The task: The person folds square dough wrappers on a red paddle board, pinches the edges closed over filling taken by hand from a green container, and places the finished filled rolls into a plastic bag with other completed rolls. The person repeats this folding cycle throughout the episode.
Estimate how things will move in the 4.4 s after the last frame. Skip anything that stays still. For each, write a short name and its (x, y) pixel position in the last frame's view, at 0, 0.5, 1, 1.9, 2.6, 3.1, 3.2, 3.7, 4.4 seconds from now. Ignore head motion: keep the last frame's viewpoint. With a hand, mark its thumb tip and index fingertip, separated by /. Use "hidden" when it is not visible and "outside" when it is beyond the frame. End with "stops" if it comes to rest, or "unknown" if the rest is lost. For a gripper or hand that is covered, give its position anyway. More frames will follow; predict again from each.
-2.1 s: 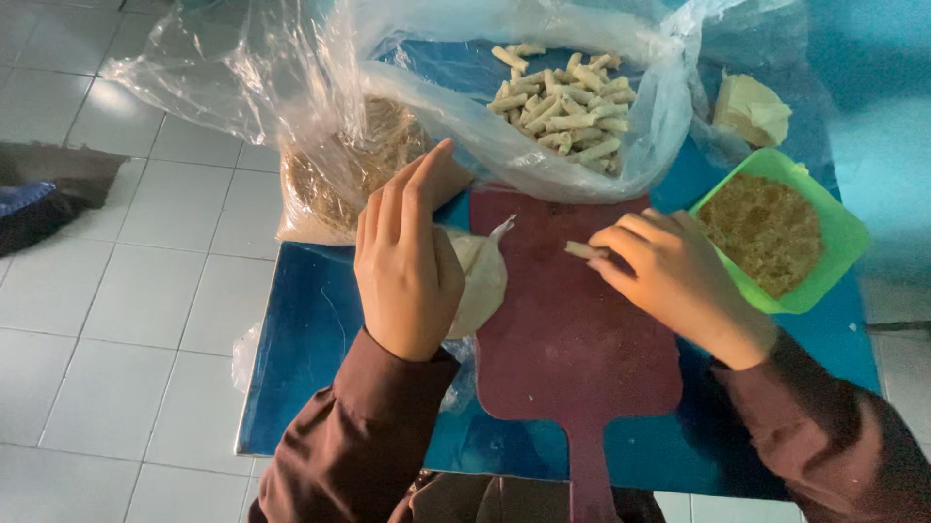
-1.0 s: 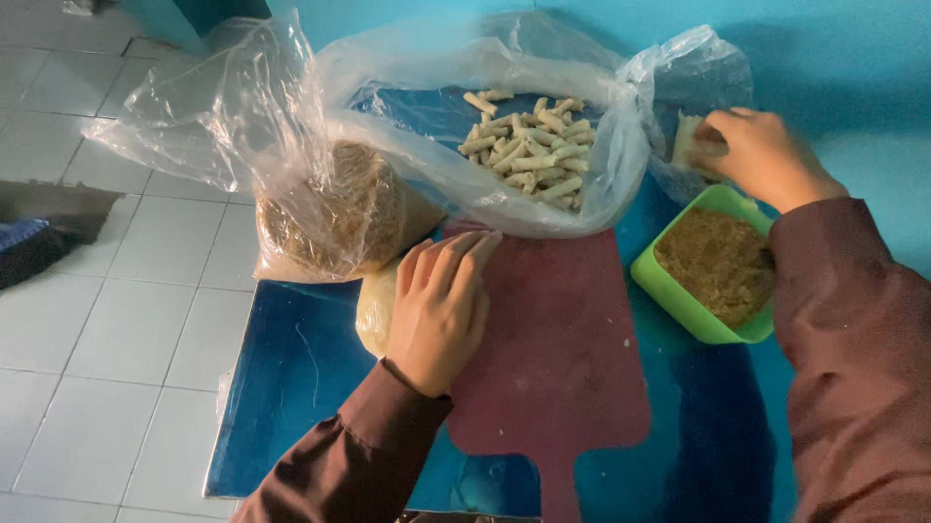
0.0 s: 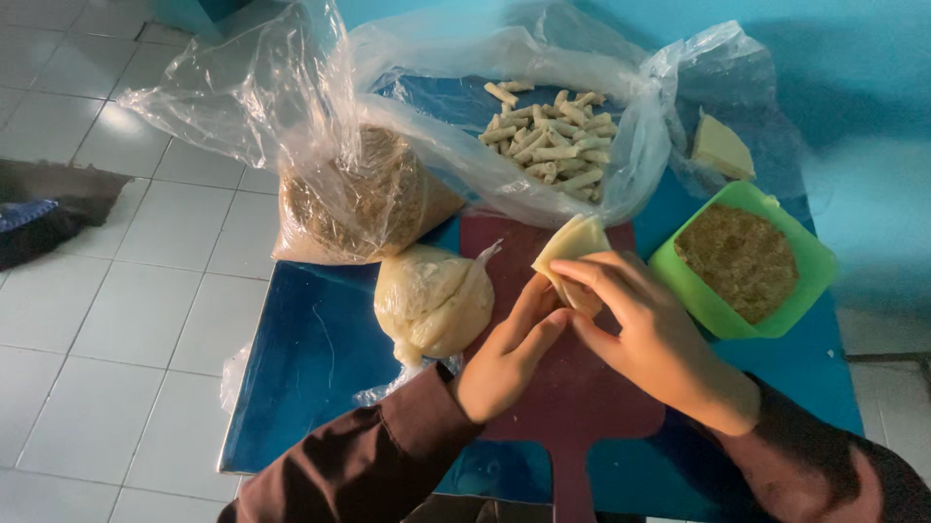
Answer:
small stack of dough wrappers: (573, 259) (577, 284) (565, 335) (564, 315) (565, 328) (540, 388) (542, 391) (541, 388) (540, 400)
thin dough wrapper: hidden (564, 312) (588, 297) (608, 341) (612, 291) (598, 315) (595, 316) (592, 321) (585, 345)
left hand: (560, 316)/(572, 264) (549, 314)/(563, 285) (542, 326)/(548, 307) (529, 306)/(537, 301) (543, 331)/(554, 295) (581, 359)/(583, 339) (580, 361)/(587, 340) (577, 352)/(577, 332) (574, 361)/(572, 340)
right hand: (568, 310)/(561, 258) (587, 355)/(591, 332) (623, 298)/(630, 287) (660, 352)/(643, 322) (660, 289)/(637, 258) (627, 330)/(620, 296) (628, 333)/(622, 301) (629, 330)/(618, 296) (605, 347)/(596, 345)

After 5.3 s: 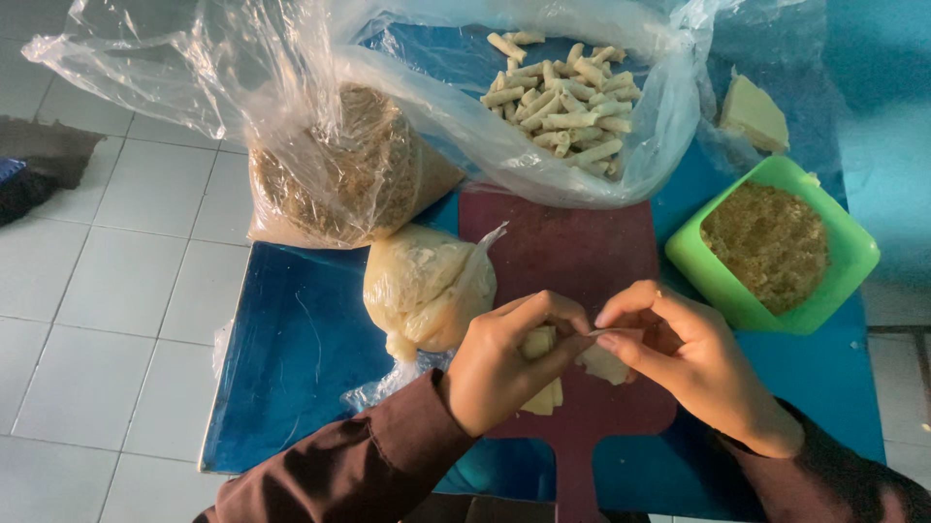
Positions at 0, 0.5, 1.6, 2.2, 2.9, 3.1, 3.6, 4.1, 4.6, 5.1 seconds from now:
small stack of dough wrappers: (541, 384) (530, 388) hidden (567, 296) (587, 281) (588, 280) (587, 284) (589, 287) (567, 316) (530, 380)
thin dough wrapper: (605, 357) (590, 350) (568, 271) (568, 259) stops
thin dough wrapper: hidden hidden hidden hidden hidden hidden hidden (596, 328) (630, 298) (666, 264)
left hand: (583, 346)/(582, 327) (576, 339)/(574, 318) (530, 268)/(524, 230) (551, 301)/(568, 222) (567, 312)/(579, 283) (580, 321)/(583, 281) (574, 332)/(582, 286) (579, 332)/(584, 287) (536, 308)/(561, 289) (547, 300)/(580, 301)
right hand: (608, 344)/(605, 328) (596, 321)/(591, 318) (582, 251)/(593, 245) (590, 311)/(578, 281) (597, 333)/(611, 305) (604, 323)/(611, 307) (609, 322)/(610, 313) (615, 325)/(617, 319) (700, 265)/(676, 258) (748, 252)/(729, 237)

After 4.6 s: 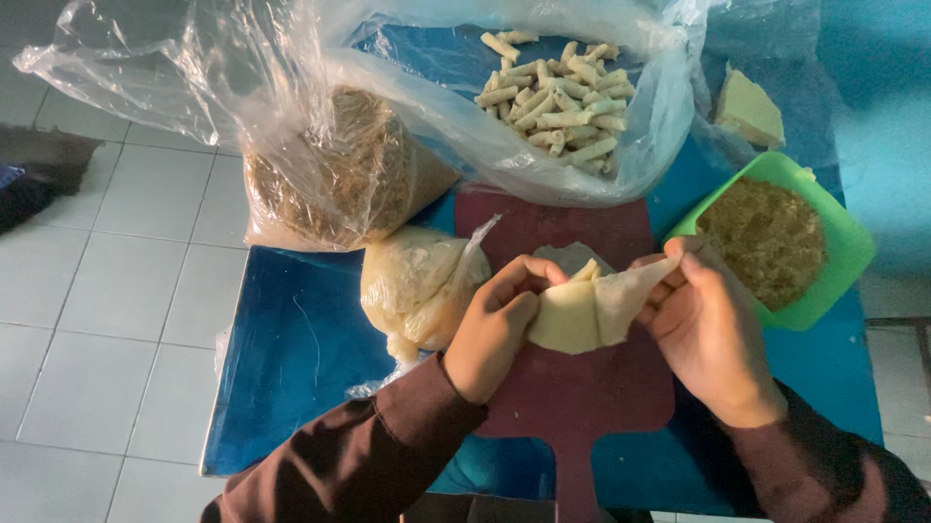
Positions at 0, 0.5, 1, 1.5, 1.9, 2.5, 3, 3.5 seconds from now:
small stack of dough wrappers: (566, 314) (530, 379) (525, 388) hidden hidden hidden hidden hidden
thin dough wrapper: (628, 295) (663, 260) (591, 329) (575, 303) (571, 289) stops
left hand: (534, 307)/(559, 287) (546, 299)/(578, 299) (579, 335)/(590, 330) (553, 306)/(567, 277) (551, 288)/(534, 237) (543, 290)/(531, 244) (545, 277)/(536, 243) (540, 286)/(534, 250)
right hand: (698, 261)/(674, 254) (745, 248)/(727, 233) (624, 304)/(588, 268) (597, 307)/(594, 273) (601, 298)/(601, 258) (597, 305)/(595, 281) (600, 291)/(596, 268) (598, 301)/(590, 285)

